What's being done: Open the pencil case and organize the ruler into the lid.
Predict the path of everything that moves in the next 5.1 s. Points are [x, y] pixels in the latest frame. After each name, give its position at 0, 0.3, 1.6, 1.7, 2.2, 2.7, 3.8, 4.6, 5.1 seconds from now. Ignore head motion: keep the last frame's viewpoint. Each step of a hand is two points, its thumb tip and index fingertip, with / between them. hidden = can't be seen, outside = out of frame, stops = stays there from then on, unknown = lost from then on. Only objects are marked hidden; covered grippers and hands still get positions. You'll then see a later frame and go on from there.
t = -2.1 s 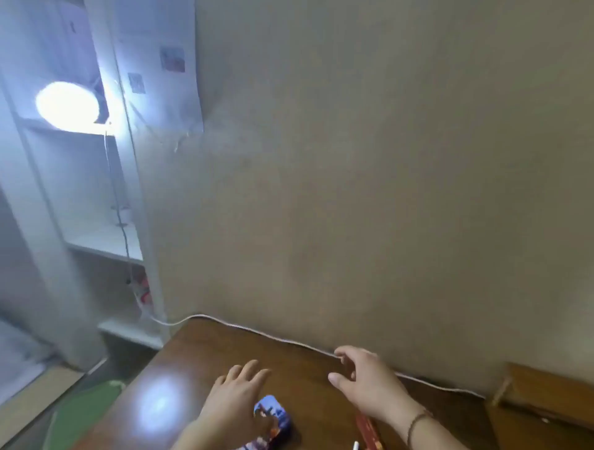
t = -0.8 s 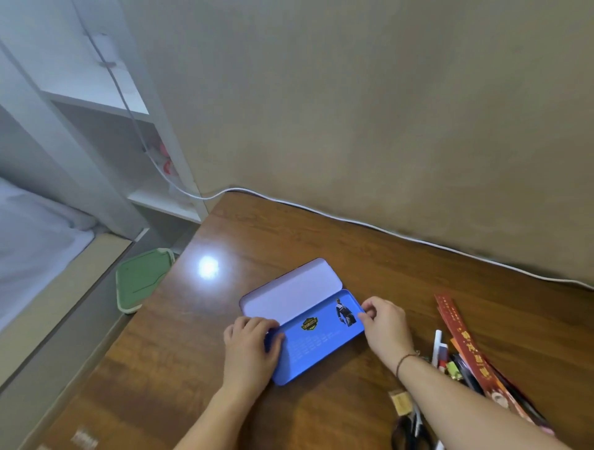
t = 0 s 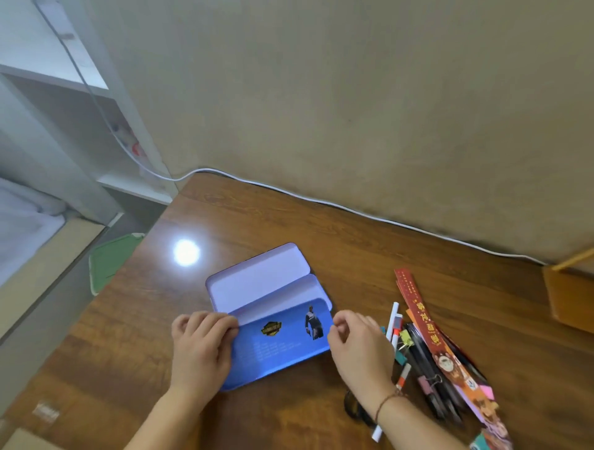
blue printed inner tray: [277, 342] [274, 401] [263, 389] stops
dark red bookmark: [422, 318] [422, 318] [448, 366] [417, 377] [418, 392] [448, 428] [443, 424] [416, 381] [420, 384]
teal bookmark: [481, 443] [481, 443] [481, 443] [481, 443] outside [448, 424] [445, 425] [425, 371] [430, 376]
blue-violet bookmark: hidden hidden outside outside outside outside outside [439, 423] [438, 426]
orange bookmark: [457, 374] [457, 374] [457, 374] [457, 374] [457, 374] [457, 374] hidden [469, 387] outside
left hand: [227, 325]/[233, 327] [231, 378]/[231, 384] [433, 382]/[431, 392] [424, 388]/[436, 391] [428, 403]/[444, 399] [450, 443]/outside outside/[460, 449] [431, 412]/[427, 385] [432, 408]/[428, 393]
right hand: [336, 323]/[332, 329] [328, 371]/[326, 370] outside/[560, 449] [503, 436]/[517, 443] [510, 442]/outside [545, 433]/[534, 433] outside/[534, 441] [495, 413]/[506, 427] outside

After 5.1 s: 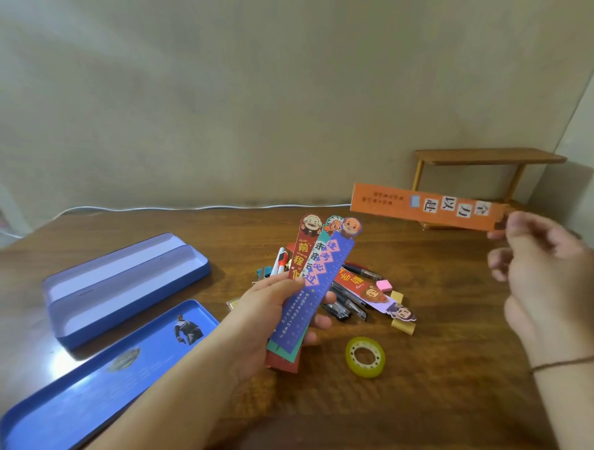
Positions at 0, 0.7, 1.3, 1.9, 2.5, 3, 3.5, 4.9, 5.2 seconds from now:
dark red bookmark: [297, 271] [276, 262] [277, 262] [294, 268] [294, 268] [288, 267] [336, 247] hidden hidden
teal bookmark: [310, 267] [285, 262] [286, 261] [306, 263] [306, 266] [299, 265] [275, 359] hidden hidden
blue-violet bookmark: [314, 286] [296, 242] [294, 247] [316, 246] hidden hidden hidden hidden hidden
orange bookmark: [431, 207] [299, 264] [299, 265] [317, 276] hidden hidden hidden hidden hidden
bright red bookmark: [355, 282] [342, 274] [354, 267] [436, 243] [312, 283] [303, 284] [318, 310] hidden hidden
lilac bookmark: [373, 301] [373, 301] [373, 301] [373, 301] [373, 301] [375, 294] [360, 265] [283, 366] [277, 373]
left hand: [306, 275]/[310, 281] [295, 266]/[299, 261] [288, 276]/[296, 268] [303, 285]/[310, 275] [313, 292]/[320, 274] [305, 277]/[305, 273] [313, 255]/[351, 286] [341, 291]/[364, 332] [335, 275]/[361, 332]
right hand: [525, 205]/[506, 215] [365, 282]/[384, 289] [393, 269]/[398, 282] [537, 212]/[513, 213] [395, 263]/[418, 280] [400, 321]/[418, 321] [414, 257]/[413, 255] [347, 291]/[330, 246] [337, 294]/[314, 267]

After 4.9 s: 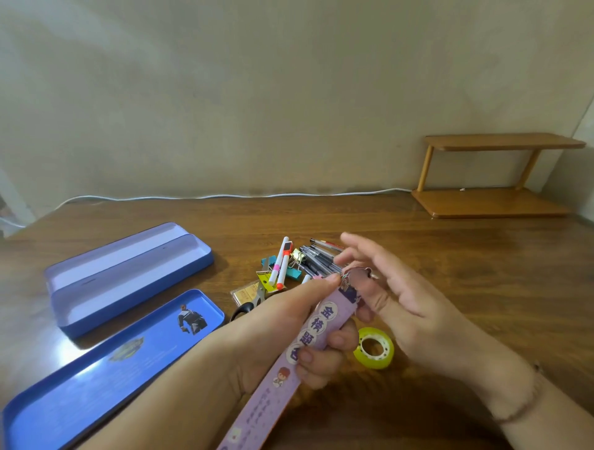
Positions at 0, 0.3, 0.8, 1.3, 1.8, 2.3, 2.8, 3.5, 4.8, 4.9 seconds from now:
blue hinged pencil case: [128, 277] [128, 277] [128, 277] [128, 277] [128, 277] [114, 283] [119, 285] stops
lilac bookmark: [292, 364] [284, 371] [361, 277] [330, 279] [207, 272] [108, 274] [88, 294] [107, 283] [84, 289] [84, 289]
left hand: [350, 281]/[374, 323] [343, 264]/[371, 324] [312, 261]/[334, 295] [292, 260]/[306, 288] [78, 328]/[82, 299] [52, 335]/[41, 339] [85, 310]/[87, 277] [89, 302]/[94, 274] [84, 289]/[78, 267] [73, 279]/[67, 266]
right hand: [356, 281]/[338, 234] [345, 284]/[322, 256] [430, 242]/[410, 243] [357, 295]/[358, 273] [260, 289]/[254, 265] [168, 267]/[164, 260] [134, 287]/[135, 273] [188, 269]/[183, 255] [250, 257]/[223, 255] [272, 291]/[243, 288]

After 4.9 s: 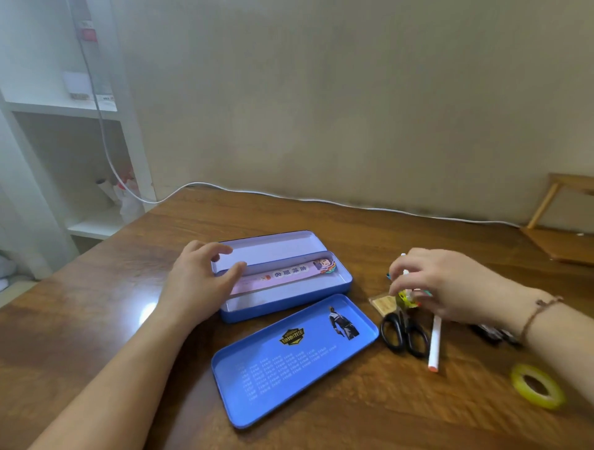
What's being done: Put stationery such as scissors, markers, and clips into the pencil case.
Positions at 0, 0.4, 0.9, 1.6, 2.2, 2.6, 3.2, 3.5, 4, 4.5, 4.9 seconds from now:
blue hinged pencil case: [280, 275] [280, 275] [280, 275] [280, 275] [281, 272] [290, 277] [301, 282] [305, 289] [302, 289] stops
black-handled scissors: [403, 327] [412, 339] [289, 260] [248, 289] [269, 305] stops
white marker with orange band: [435, 339] [435, 339] [435, 339] [435, 339] [435, 339] [435, 339] [435, 339] [460, 352] [421, 317] [278, 286] [291, 287]
small clear box with yellow label: [389, 303] [389, 303] [389, 303] [389, 303] [389, 303] [390, 304] [402, 304] stops
left hand: [241, 261]/[233, 248] [231, 256]/[231, 253] [214, 264]/[233, 259] [254, 285]/[252, 278] [265, 319]/[260, 279] [269, 324]/[264, 266] [276, 334]/[274, 270] [275, 325]/[279, 275] [249, 291]/[264, 280] [252, 283]/[262, 281] [254, 284]/[260, 283]
right hand: [416, 307]/[390, 299] [412, 330]/[397, 325] [299, 265]/[302, 261] [283, 268]/[285, 270] [403, 276]/[391, 263] [399, 303]/[380, 280] [451, 320]/[437, 321] [470, 348]/[458, 339] [430, 309]/[419, 310] [290, 285]/[299, 277] [364, 252]/[369, 255]

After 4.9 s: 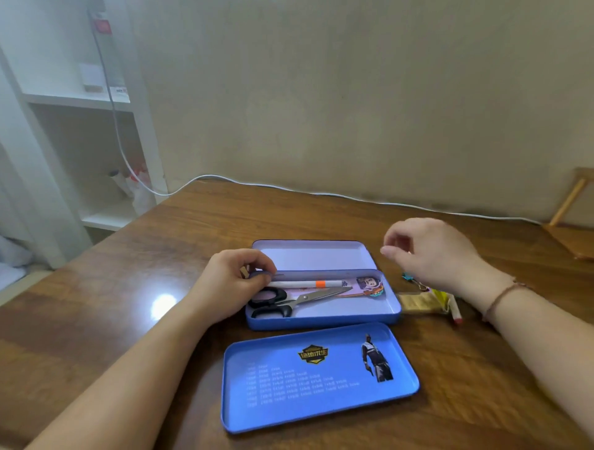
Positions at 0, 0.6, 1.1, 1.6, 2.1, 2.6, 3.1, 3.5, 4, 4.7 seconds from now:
white marker with pink band: [423, 271] [418, 270] [316, 286] stops
white marker with red cap: [455, 310] [455, 310] [455, 310] [443, 298] [432, 287] [436, 271] [327, 289] [314, 290] stops
left hand: [267, 277]/[273, 276] [278, 278]/[275, 274] [273, 275]/[272, 271] [283, 274]/[277, 272] [301, 302]/[298, 294] [297, 300]/[299, 292] [281, 283]/[290, 279] [290, 283]/[295, 285] [291, 283]/[295, 280] [294, 286]/[298, 281]
right hand: [380, 246]/[386, 250] [411, 264]/[422, 275] [324, 284]/[330, 281] [350, 243]/[364, 249] [433, 285]/[453, 315] [449, 282]/[461, 302] [348, 281]/[350, 281] [328, 282]/[334, 279] stops

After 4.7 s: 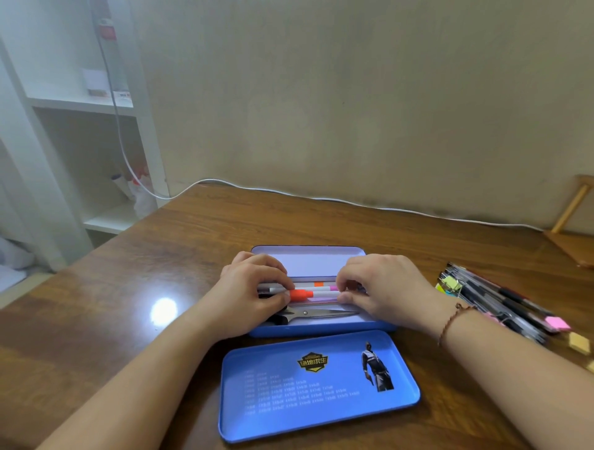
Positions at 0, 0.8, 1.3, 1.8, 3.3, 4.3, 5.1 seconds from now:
teal binder clip: [452, 298] [452, 298] [452, 298] [454, 298] [370, 287] stops
blue binder clip: [409, 282] [409, 282] [409, 282] [409, 282] [412, 267] [382, 313] [380, 316]
left hand: [294, 292]/[298, 287] [298, 316]/[300, 309] [298, 314]/[297, 309] [298, 306]/[303, 291] [294, 301]/[299, 286] stops
right hand: [331, 292]/[333, 284] [463, 287]/[448, 271] [433, 326]/[420, 305] [449, 309]/[437, 287] [403, 275]/[406, 267] [375, 305]/[377, 307] [446, 299]/[435, 292]

